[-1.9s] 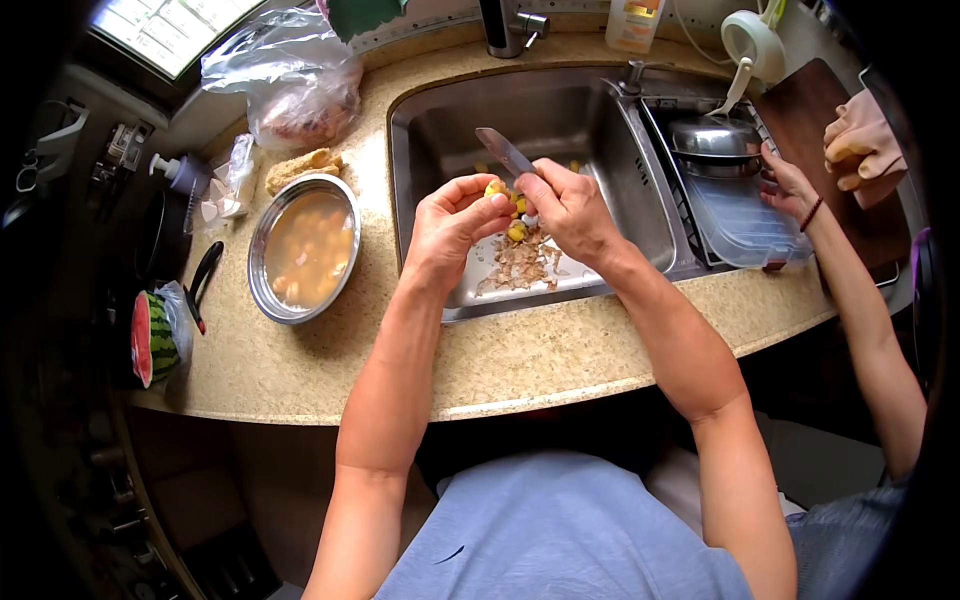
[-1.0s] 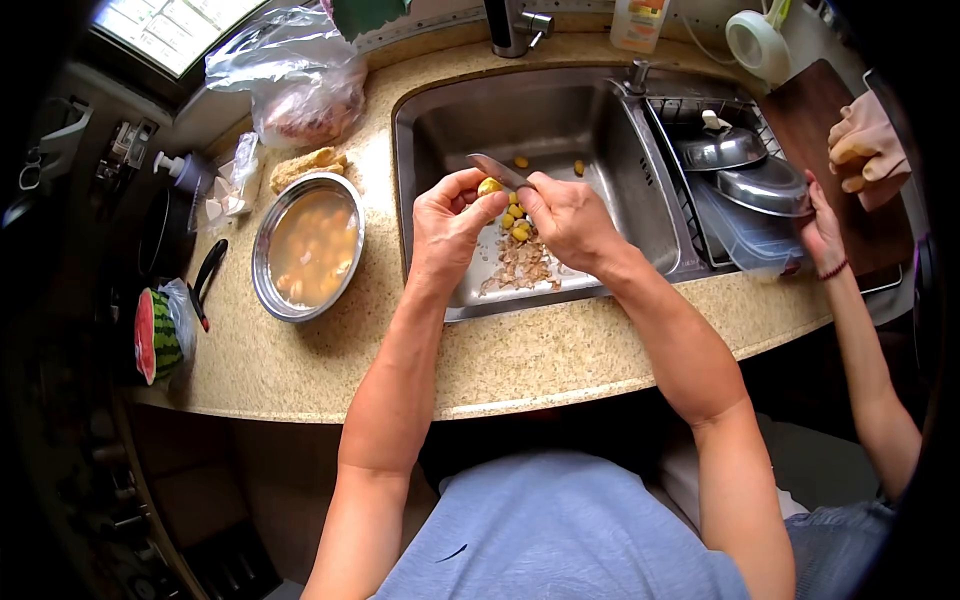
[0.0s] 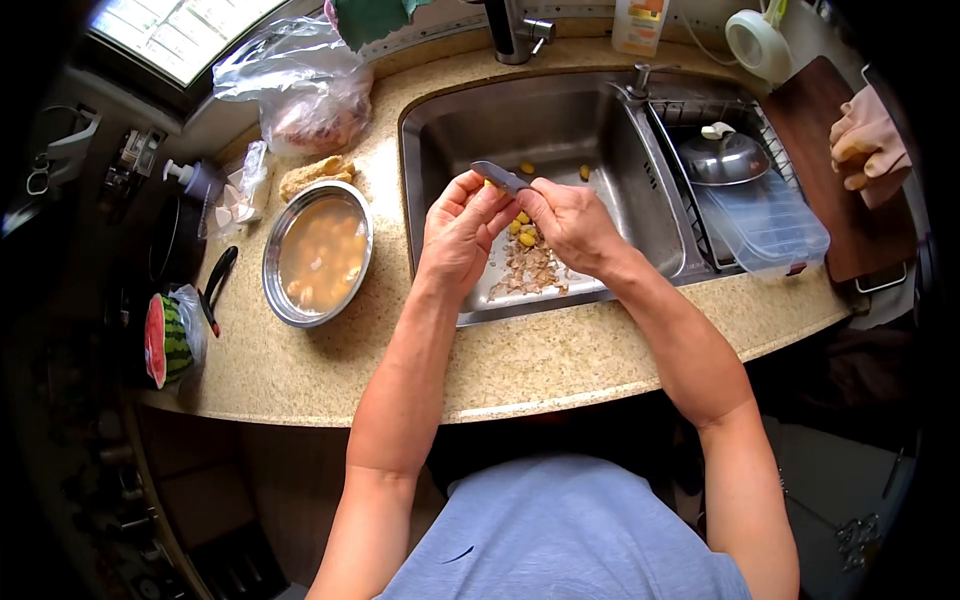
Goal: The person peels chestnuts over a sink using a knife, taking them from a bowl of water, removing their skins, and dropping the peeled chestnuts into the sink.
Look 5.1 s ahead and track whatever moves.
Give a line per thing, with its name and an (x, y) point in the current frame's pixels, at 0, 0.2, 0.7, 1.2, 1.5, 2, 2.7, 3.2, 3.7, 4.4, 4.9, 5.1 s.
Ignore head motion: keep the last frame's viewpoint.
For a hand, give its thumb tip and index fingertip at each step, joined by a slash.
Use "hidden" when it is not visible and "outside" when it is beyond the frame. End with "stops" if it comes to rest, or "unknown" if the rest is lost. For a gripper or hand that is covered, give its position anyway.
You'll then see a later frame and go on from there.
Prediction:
small paring knife: (513, 184) (524, 174) (523, 176) (520, 178) (526, 172) (550, 170) (520, 180) (518, 181) stops
yellow chestnut: (494, 183) (495, 185) (501, 188) (494, 192) (501, 193) (511, 190) (490, 183) stops
left hand: (488, 185)/(494, 170) (490, 186)/(496, 172) (497, 189)/(505, 174) (497, 197)/(499, 170) (504, 199)/(498, 164) (512, 201)/(510, 174) (498, 192)/(495, 167) (487, 190)/(486, 168) (483, 189)/(480, 164) stops

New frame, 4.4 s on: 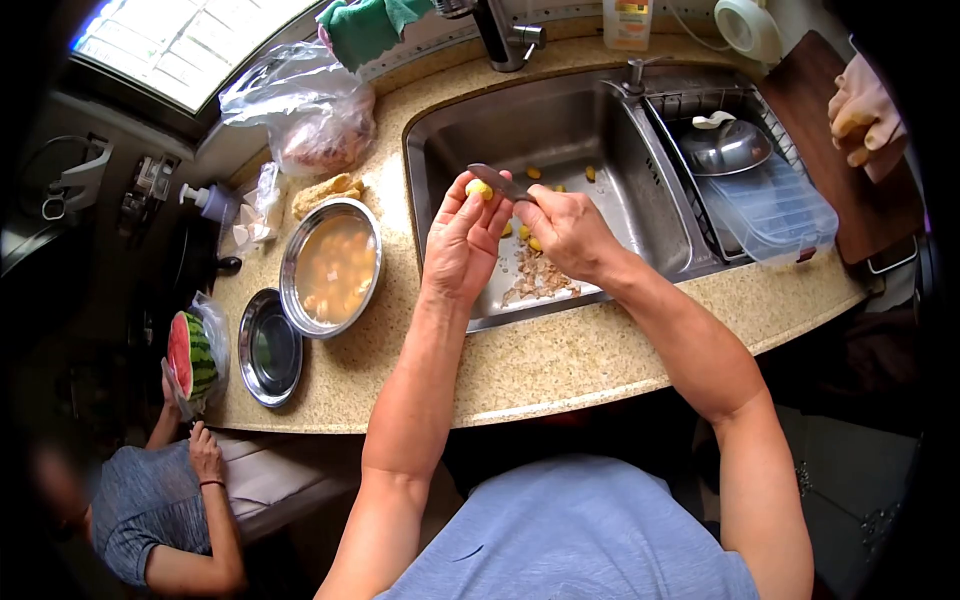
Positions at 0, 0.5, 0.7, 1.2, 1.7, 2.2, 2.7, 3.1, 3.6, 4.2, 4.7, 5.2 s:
small paring knife: (511, 189) (515, 189) (512, 192) (525, 173) (523, 183) (518, 184) (512, 185) (534, 165) (514, 182) (518, 181) (518, 185) (511, 189)
yellow chestnut: (478, 189) (480, 191) (484, 192) (490, 191) (504, 196) (501, 196) (496, 193) (474, 189) (490, 192) stops
left hand: (478, 195)/(476, 174) (475, 196)/(480, 174) (475, 194)/(479, 171) (479, 193)/(489, 176) (495, 201)/(503, 177) (494, 202)/(500, 181) (491, 198)/(500, 177) (472, 190)/(472, 171) (479, 197)/(484, 178) stops
right hand: (522, 202)/(536, 216) (523, 204)/(538, 215) (521, 205)/(537, 217) (528, 187)/(538, 201) (515, 203)/(537, 208) (507, 201)/(523, 218) (507, 194)/(515, 225) (520, 177)/(542, 200) (524, 190)/(535, 207) (522, 192)/(536, 207) (505, 202)/(527, 219) (508, 198)/(523, 227)

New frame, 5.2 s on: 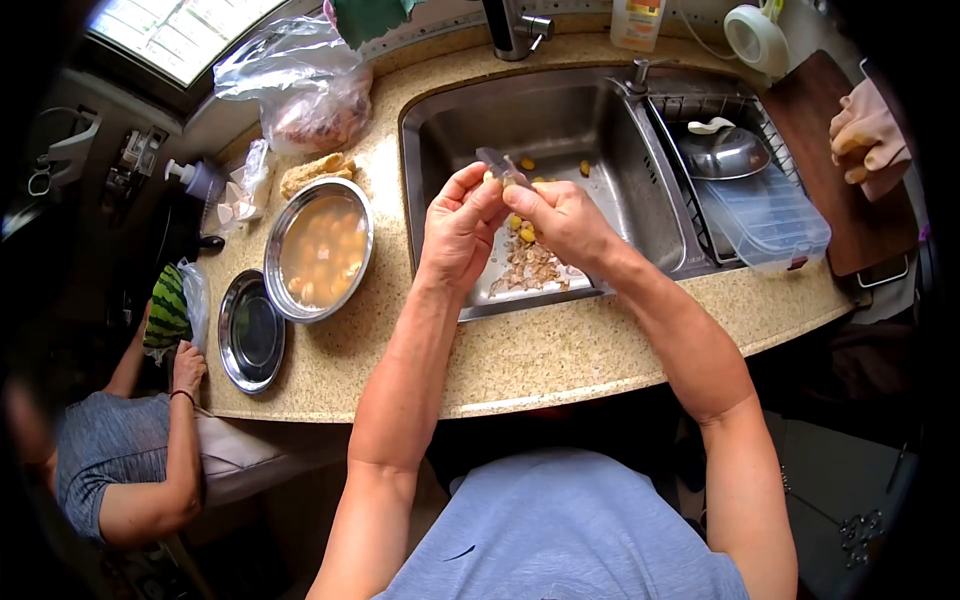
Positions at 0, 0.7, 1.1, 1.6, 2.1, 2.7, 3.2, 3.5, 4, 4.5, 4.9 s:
small paring knife: (513, 177) (529, 164) (521, 169) (518, 173) (517, 175) (518, 170) (513, 179) stops
right hand: (511, 185)/(522, 217) (526, 180)/(539, 192) (530, 185)/(545, 199) (527, 190)/(544, 200) (526, 189)/(539, 201) (526, 189)/(539, 202) (521, 192)/(533, 206) (521, 193)/(533, 208) unknown

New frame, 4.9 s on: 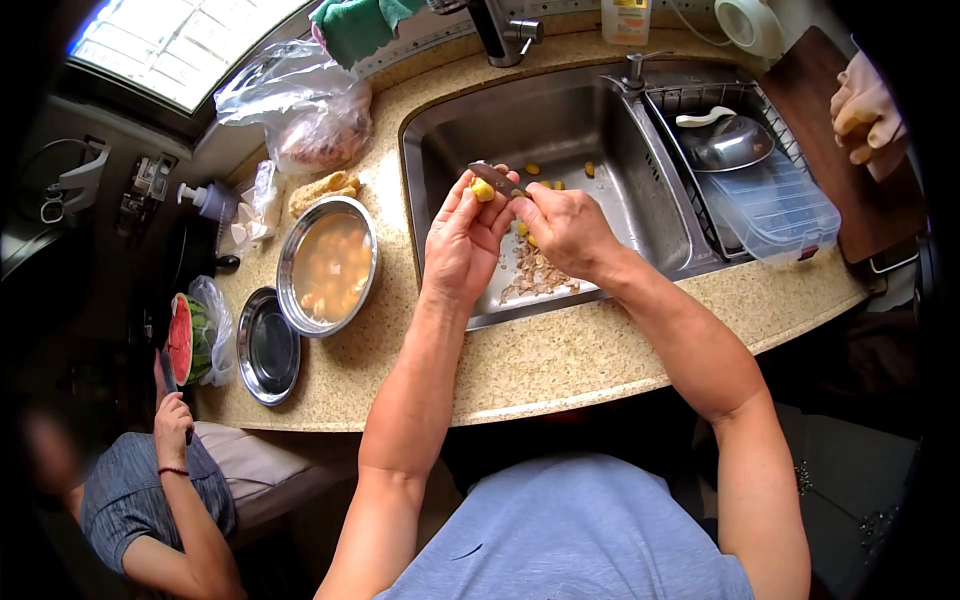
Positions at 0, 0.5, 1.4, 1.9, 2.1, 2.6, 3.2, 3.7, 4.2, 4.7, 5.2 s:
small paring knife: (509, 187) (509, 189) (504, 188) (515, 182) (512, 191) (514, 192) (514, 197) (532, 177) (548, 175) (545, 176) (557, 164)
yellow chestnut: (482, 190) (483, 191) (478, 189) (484, 190) (487, 198) (485, 202) (486, 205) (493, 203) (508, 198) (508, 197) (486, 203)
left hand: (468, 188)/(481, 168) (473, 189)/(490, 171) (469, 189)/(477, 171) (480, 192)/(484, 172) (491, 202)/(491, 176) (499, 207)/(490, 175) (501, 214)/(483, 173) (505, 213)/(481, 170) (516, 207)/(506, 180) (502, 193)/(515, 190) (471, 193)/(495, 205)
right hand: (516, 204)/(531, 213) (519, 199)/(533, 211) (515, 202)/(530, 216) (522, 198)/(539, 211) (523, 198)/(540, 207) (524, 199)/(544, 208) (525, 201)/(545, 208) (519, 195)/(538, 207) (521, 189)/(524, 203) (522, 193)/(523, 202) (544, 186)/(557, 188)

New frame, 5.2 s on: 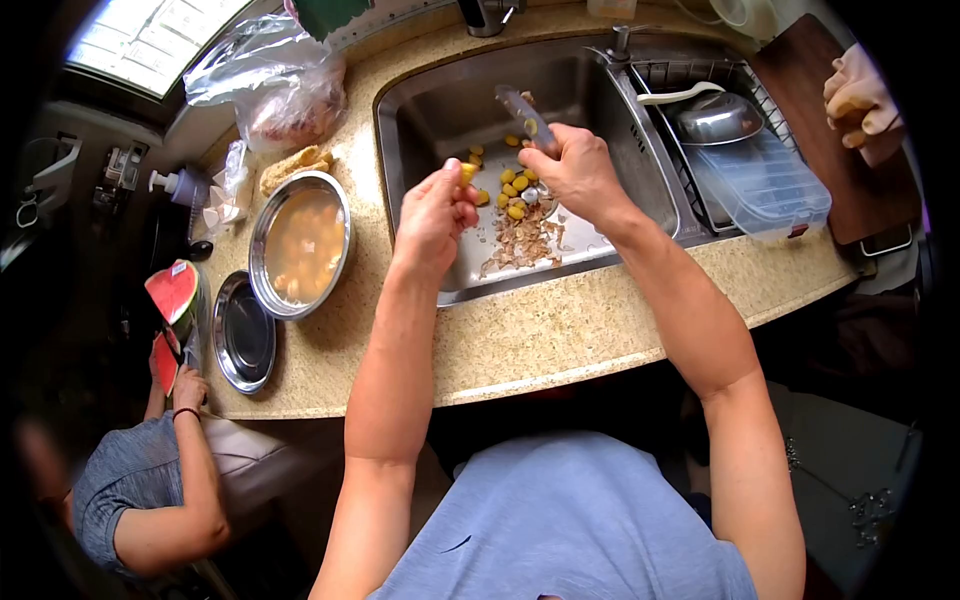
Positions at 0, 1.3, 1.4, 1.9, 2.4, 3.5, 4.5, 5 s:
small paring knife: (540, 132) (498, 194) (497, 193) (498, 195) (498, 199) (499, 201) (482, 156) (485, 155)
left hand: (449, 163)/(474, 175) (307, 277)/(321, 269) (308, 279)/(328, 273) (326, 255)/(329, 245) (286, 223)/(293, 211) (318, 242)/(315, 227) (466, 165)/(463, 149) (460, 160)/(470, 148)
right hand: (526, 155)/(539, 157) (515, 201)/(525, 199) (515, 201)/(525, 200) (515, 203)/(524, 203) (516, 205)/(525, 206) (515, 207)/(525, 209) (501, 167)/(509, 174) (499, 169)/(515, 179)

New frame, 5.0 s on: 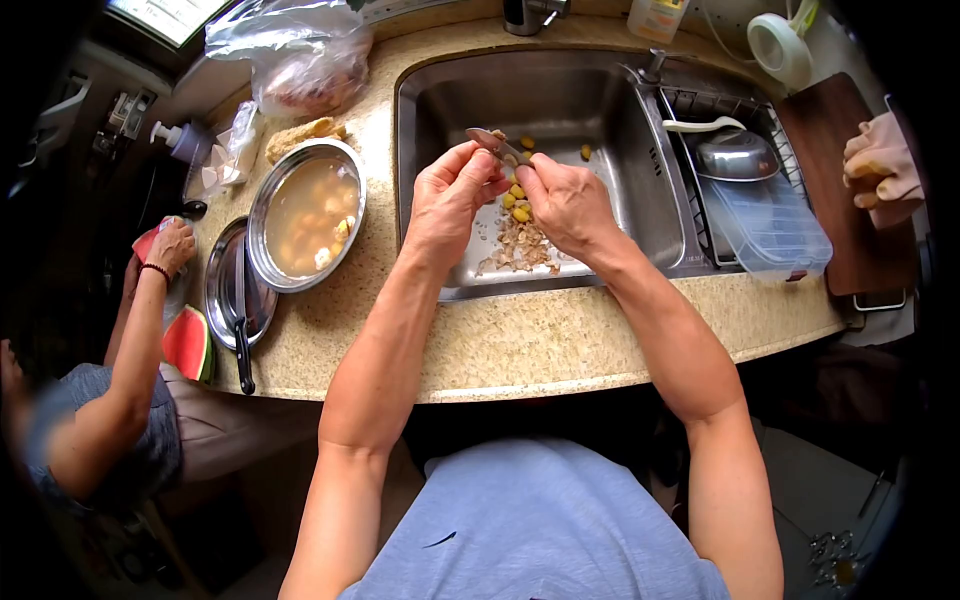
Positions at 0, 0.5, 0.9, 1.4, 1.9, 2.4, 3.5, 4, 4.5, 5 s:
small paring knife: (510, 154) (537, 150) (557, 138) (531, 147) (513, 147) (536, 143) (532, 143) (513, 160) (540, 147) (527, 145)
yellow chestnut: (492, 160) (511, 162) (517, 170) (502, 161) (487, 153) (505, 165) (497, 157) (499, 149) (516, 166) (495, 157)
left hand: (485, 156)/(496, 145) (494, 160)/(502, 145) (506, 170)/(513, 150) (486, 158)/(502, 144) (469, 143)/(489, 136) (481, 149)/(510, 152) (497, 165)/(499, 137) (503, 169)/(497, 137) (517, 180)/(518, 152) (493, 162)/(487, 137)
right hand: (522, 171)/(535, 184) (526, 165)/(528, 169) (536, 156)/(537, 161) (525, 169)/(526, 154) (528, 165)/(535, 174) (531, 160)/(533, 165) (540, 160)/(553, 176) (529, 168)/(546, 180) (527, 170)/(528, 165) (535, 162)/(545, 180)

